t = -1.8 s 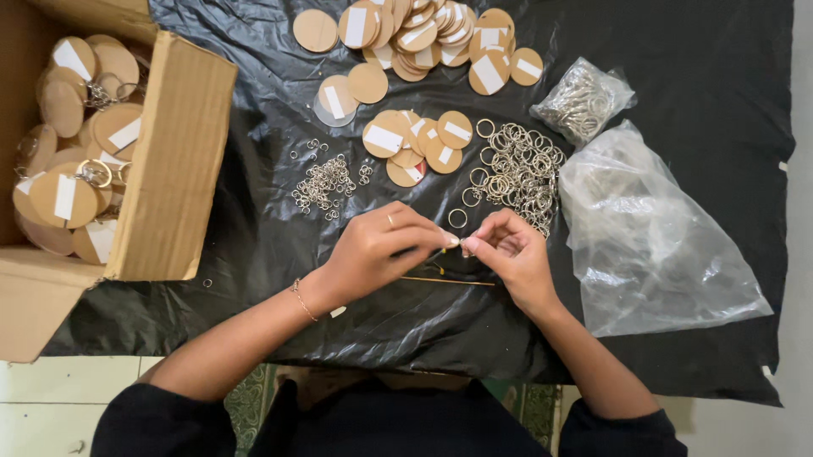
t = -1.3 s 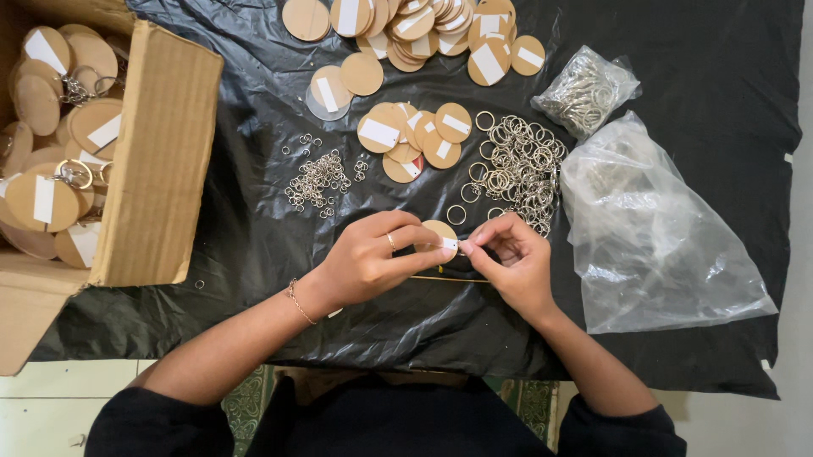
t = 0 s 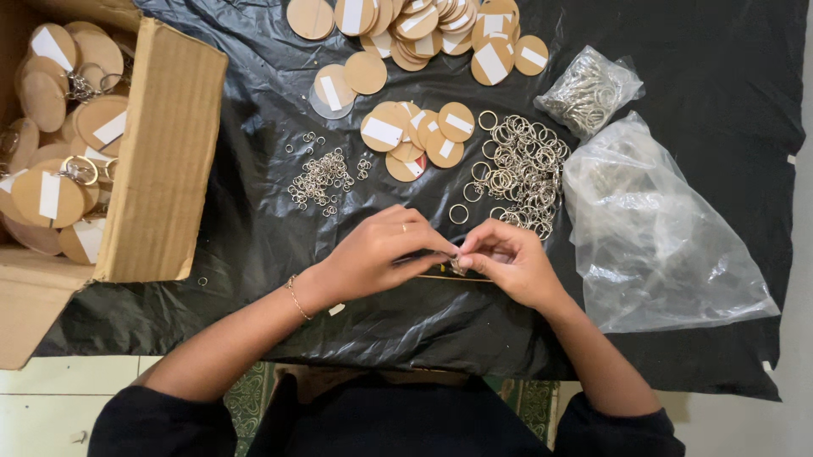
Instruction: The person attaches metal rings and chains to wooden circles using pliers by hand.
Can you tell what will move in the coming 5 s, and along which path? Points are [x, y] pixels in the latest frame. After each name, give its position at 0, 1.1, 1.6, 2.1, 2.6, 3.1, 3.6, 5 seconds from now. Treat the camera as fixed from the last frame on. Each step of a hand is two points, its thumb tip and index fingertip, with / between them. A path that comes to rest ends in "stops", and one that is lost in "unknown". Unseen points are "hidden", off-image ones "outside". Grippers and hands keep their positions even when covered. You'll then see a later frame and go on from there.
round wooden disc: [432, 254] [429, 251] [429, 249] [435, 255] [440, 270] [408, 217] [378, 188] [417, 240]
black and yellow pliers: [441, 267] [441, 267] [441, 267] [441, 267] [441, 267] [441, 267] [434, 256] [471, 230]
thin wooden skewer: [429, 277] [429, 277] [429, 277] [429, 277] [429, 277] [429, 277] [422, 273] [424, 295]
small metal jump ring: [457, 255] [453, 250] [452, 250] [460, 262] [463, 273] [431, 217] hidden [437, 234]
left hand: [444, 256]/[455, 250] [445, 254]/[452, 242] [447, 255]/[451, 239] [449, 262]/[456, 255] [451, 275]/[459, 272] [427, 213]/[429, 210] [386, 176]/[396, 181] [427, 230]/[438, 239]
right hand: [460, 258]/[462, 246] [454, 247]/[454, 250] [453, 249]/[457, 255] [456, 264]/[468, 269] [459, 273]/[467, 272] [438, 279]/[451, 258] [459, 274]/[457, 253] [478, 241]/[485, 230]

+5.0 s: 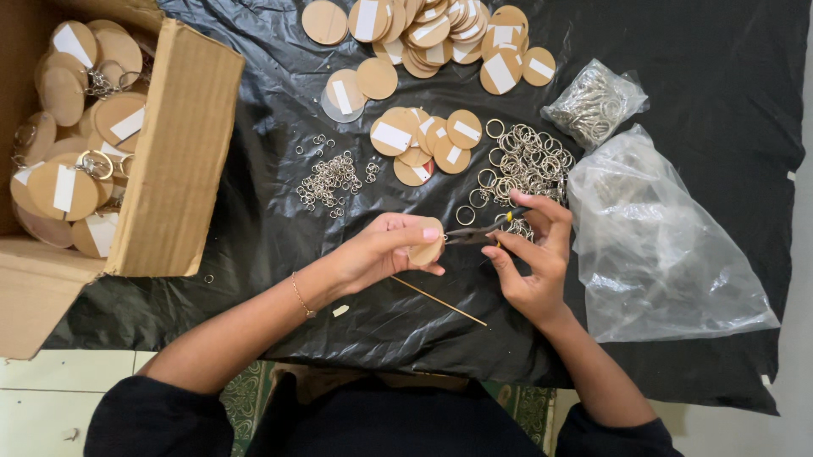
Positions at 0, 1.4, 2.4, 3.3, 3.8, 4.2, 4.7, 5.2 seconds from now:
black and yellow pliers: [480, 234] [481, 242] [478, 254] [485, 248] [475, 237] stops
small metal jump ring: [446, 237] [449, 247] [443, 262] [445, 243] [446, 231] [448, 233] [450, 238] [451, 239]
left hand: [436, 233]/[446, 242] [443, 249]/[446, 253] [440, 262]/[441, 261] [440, 238]/[435, 230] [441, 238]/[437, 231] [443, 239]/[439, 232] [444, 244]/[442, 237] [449, 247]/[444, 239]
right hand: [486, 245]/[493, 235] [488, 247]/[481, 251] [484, 259]/[488, 253] [487, 252]/[493, 246] [477, 247]/[480, 236] [480, 244]/[473, 237] [479, 246]/[475, 243] [481, 247]/[483, 251]

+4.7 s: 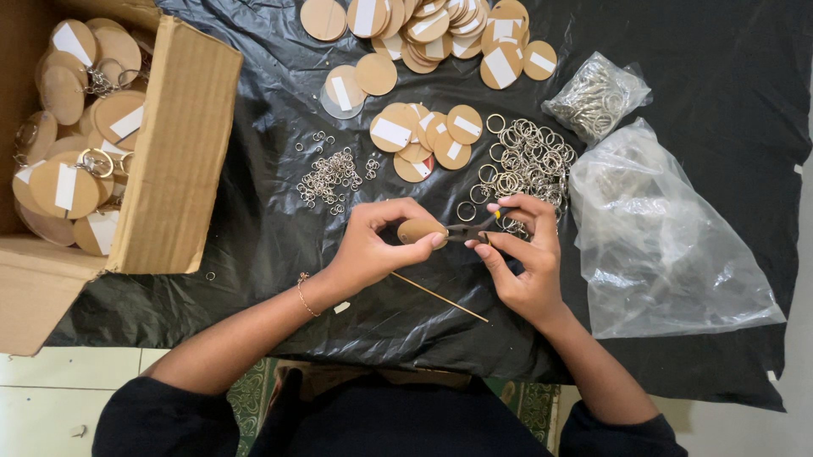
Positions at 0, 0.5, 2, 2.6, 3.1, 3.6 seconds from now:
round wooden disc: [422, 234] [424, 236] [39, 195] [22, 212] stops
black and yellow pliers: [474, 232] [473, 235] [434, 267] [420, 278] [421, 279] [419, 271]
left hand: [443, 240]/[440, 232] [448, 242]/[443, 235] outside [296, 194]/[294, 188] [359, 168]/[367, 161] [338, 167]/[340, 169]
right hand: [478, 241]/[474, 238] [480, 242]/[482, 247] [442, 276]/[443, 277] [430, 288]/[441, 285] [434, 285]/[438, 275] [437, 270]/[436, 266]

